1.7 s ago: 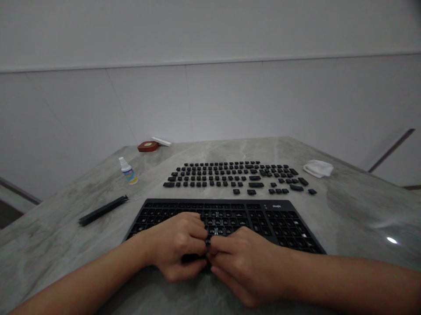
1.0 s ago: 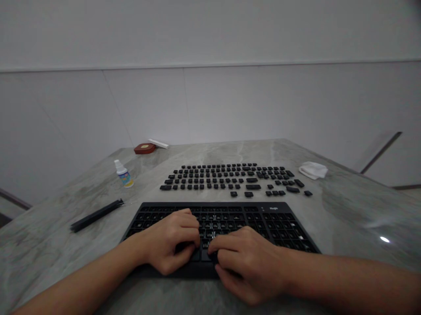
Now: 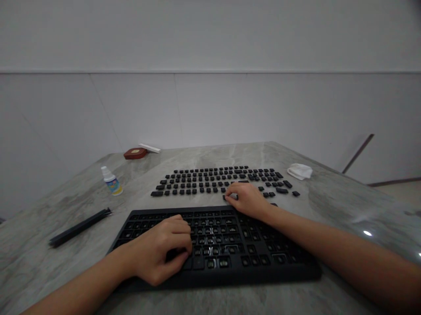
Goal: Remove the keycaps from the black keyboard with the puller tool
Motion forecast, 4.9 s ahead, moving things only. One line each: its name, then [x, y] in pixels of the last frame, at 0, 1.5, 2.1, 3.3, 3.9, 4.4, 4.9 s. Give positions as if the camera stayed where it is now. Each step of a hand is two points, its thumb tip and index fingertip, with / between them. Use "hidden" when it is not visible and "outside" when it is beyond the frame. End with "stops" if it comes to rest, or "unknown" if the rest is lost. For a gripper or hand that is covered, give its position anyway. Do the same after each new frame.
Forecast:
small black keycap: [226, 197] [208, 261] [211, 261] stops
left hand: [185, 254]/[187, 262] [190, 268]/[202, 265] [189, 267]/[212, 268] [191, 277]/[216, 277] [197, 274]/[212, 282] [194, 271]/[215, 281] [194, 269]/[214, 281]
right hand: [228, 197]/[226, 199] [213, 270]/[217, 269] [227, 267]/[222, 273] [226, 271]/[219, 273] [224, 280]/[231, 282] [221, 279]/[231, 282] [222, 273]/[229, 276]

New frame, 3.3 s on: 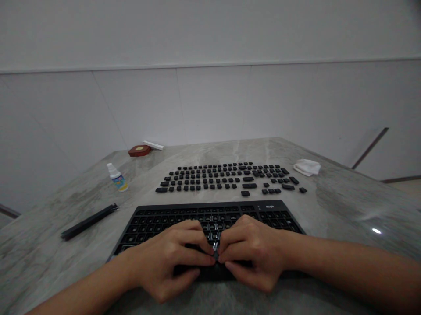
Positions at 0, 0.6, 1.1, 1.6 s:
right hand: [231, 266]/[224, 268] [229, 275]/[237, 276] [227, 273]/[236, 276] [227, 268]/[234, 271]

